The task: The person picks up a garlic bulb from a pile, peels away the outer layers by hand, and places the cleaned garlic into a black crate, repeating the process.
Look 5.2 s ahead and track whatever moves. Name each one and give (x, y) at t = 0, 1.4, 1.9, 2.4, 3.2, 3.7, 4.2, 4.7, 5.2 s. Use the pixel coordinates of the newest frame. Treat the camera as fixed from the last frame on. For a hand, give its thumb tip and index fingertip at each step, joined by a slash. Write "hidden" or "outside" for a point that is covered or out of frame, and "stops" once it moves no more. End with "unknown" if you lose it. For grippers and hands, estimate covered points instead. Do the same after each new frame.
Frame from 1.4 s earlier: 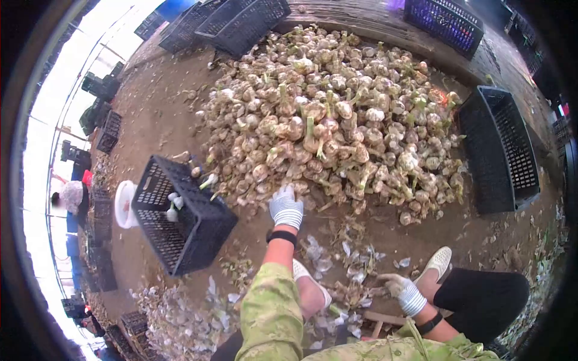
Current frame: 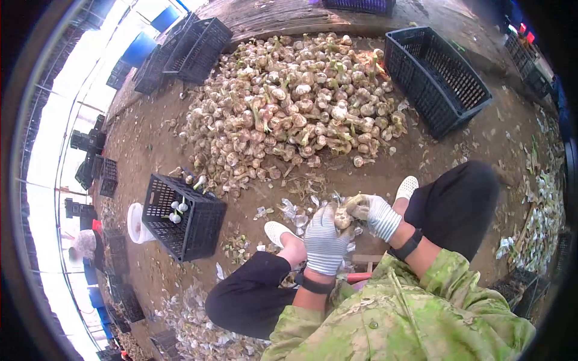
garlic bulb: (343, 218) (309, 221) (340, 221) (343, 220) (162, 197) hidden hidden hidden hidden
garlic bulb: hidden hidden hidden hidden (239, 180) (271, 177) (342, 219) (342, 220) (334, 231)
left hand: (350, 226)/(331, 205) (280, 224)/(298, 201) (325, 225)/(324, 221) (279, 215)/(287, 214) (245, 173)/(241, 178) (269, 176)/(263, 176) (353, 225)/(334, 203) (350, 229)/(336, 207) (322, 219)/(336, 218)
right hand: (350, 209)/(348, 207) (343, 240)/(339, 220) (341, 231)/(337, 215) (348, 225)/(340, 217) (335, 211)/(331, 209) (336, 205)/(335, 199) (347, 209)/(346, 206) (349, 210)/(343, 210) (347, 227)/(343, 219)

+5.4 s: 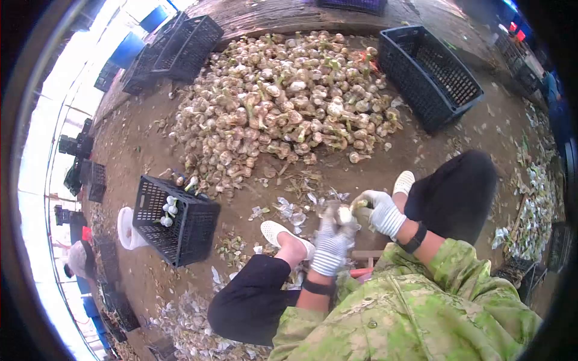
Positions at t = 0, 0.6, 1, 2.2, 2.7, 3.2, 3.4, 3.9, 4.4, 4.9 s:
garlic bulb: (344, 216) (350, 224) (336, 224) (352, 222) (354, 210) (240, 196) (161, 200) hidden hidden hidden
garlic bulb: hidden hidden hidden hidden hidden hidden hidden (235, 173) (338, 211) (346, 219)
left hand: (352, 220)/(338, 205) (353, 236)/(346, 215) (343, 233)/(329, 211) (335, 217)/(335, 218) (294, 218)/(300, 213) (244, 205)/(248, 191) (224, 183)/(228, 183) (243, 170)/(240, 173) (345, 212)/(331, 197) (349, 226)/(337, 205)
right hand: (354, 214)/(353, 210) (366, 207)/(364, 205) (355, 229)/(347, 215) (359, 229)/(350, 212) (362, 215)/(350, 208) (338, 200)/(329, 197) (338, 203)/(331, 200) (338, 197)/(336, 195) (351, 204)/(348, 198) (349, 205)/(347, 205)

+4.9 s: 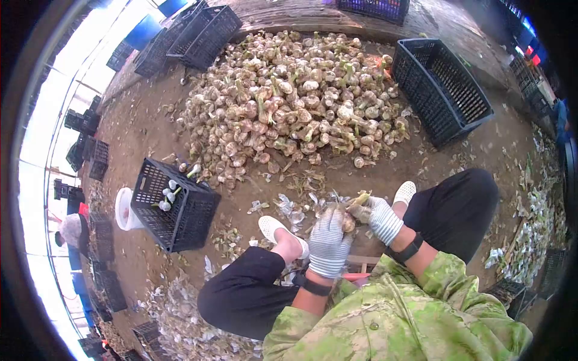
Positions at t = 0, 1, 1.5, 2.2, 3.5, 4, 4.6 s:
garlic bulb: (346, 222) (362, 203) (318, 224) (350, 218) (353, 212) (272, 190) hidden
left hand: (348, 229)/(338, 207) (319, 211)/(311, 203) (296, 214)/(311, 204) (337, 222)/(335, 219) (325, 218)/(322, 217) (277, 200)/(271, 183) (269, 156)/(259, 157)
right hand: (350, 209)/(348, 208) (366, 193)/(364, 190) (363, 206)/(359, 198) (347, 226)/(346, 210) (362, 220)/(350, 211) (340, 202)/(330, 203) (349, 204)/(345, 202)

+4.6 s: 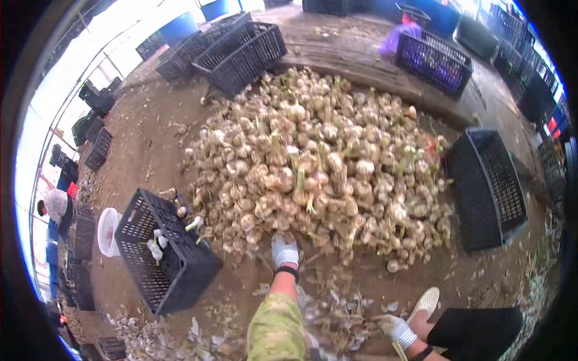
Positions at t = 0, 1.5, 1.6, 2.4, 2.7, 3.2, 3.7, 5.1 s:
garlic bulb: (285, 236) outside outside (383, 360) outside (379, 355) (373, 350) hidden
left hand: (292, 239)/(280, 236) outside/(376, 359) (365, 359)/(373, 353) outside/(365, 347) outside (364, 360)/(365, 358) (363, 351)/(359, 342) outside/(396, 352)
right hand: (380, 324)/(373, 317) outside/(382, 359) outside outside/(379, 351) outside/(387, 353) outside/(383, 349) (388, 353)/(380, 346) (406, 354)/(402, 351)

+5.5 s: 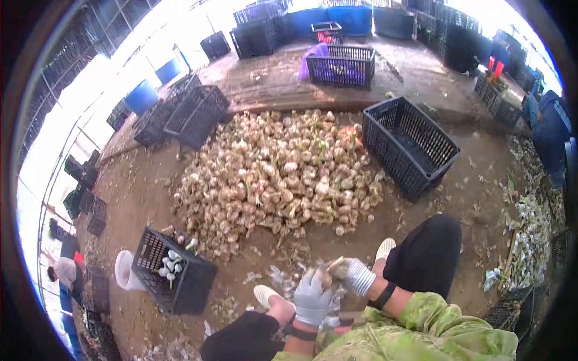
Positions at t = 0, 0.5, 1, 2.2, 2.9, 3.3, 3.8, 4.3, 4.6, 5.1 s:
garlic bulb: (323, 278) (319, 288) (319, 284) (327, 282) (324, 281) (327, 281) (326, 283) (152, 269) hidden hidden
left hand: (334, 285)/(322, 269) (303, 278)/(317, 276) (320, 285)/(313, 271) (320, 288)/(320, 289) (312, 283)/(311, 285) (257, 284)/(265, 278) (289, 276)/(282, 267) (199, 253)/(201, 247) (228, 226)/(221, 222) (303, 271)/(305, 261)
right hand: (331, 270)/(329, 269) (327, 286)/(326, 280) (327, 279)/(327, 273) (328, 286)/(325, 271) (332, 279)/(318, 275) (331, 285)/(321, 282) (327, 289)/(320, 284) (316, 273)/(312, 273) (320, 269)/(316, 267) (324, 262)/(320, 261)

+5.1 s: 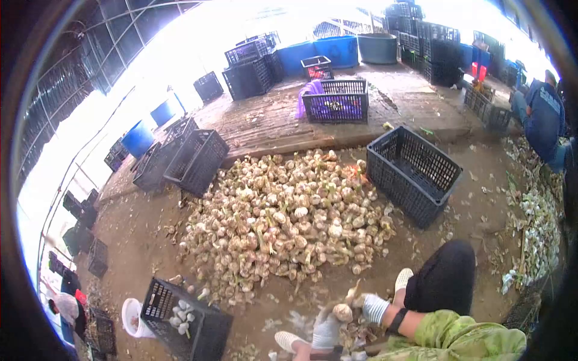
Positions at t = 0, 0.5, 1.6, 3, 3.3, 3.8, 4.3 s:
garlic bulb: (342, 312) (352, 322) (330, 327) (359, 315) (360, 317) (358, 320) (357, 312)
left hand: (328, 315)/(328, 305) (365, 326)/(342, 311) (339, 321)/(335, 313) (343, 324)/(343, 322) (351, 327)/(349, 324) (341, 328)/(340, 326) (347, 331)/(329, 321)
right hand: (349, 304)/(345, 303) (353, 309)/(350, 308) (347, 321)/(345, 319) (367, 320)/(358, 307) (363, 326)/(360, 310) (368, 320)/(353, 317) (364, 317)/(355, 312)

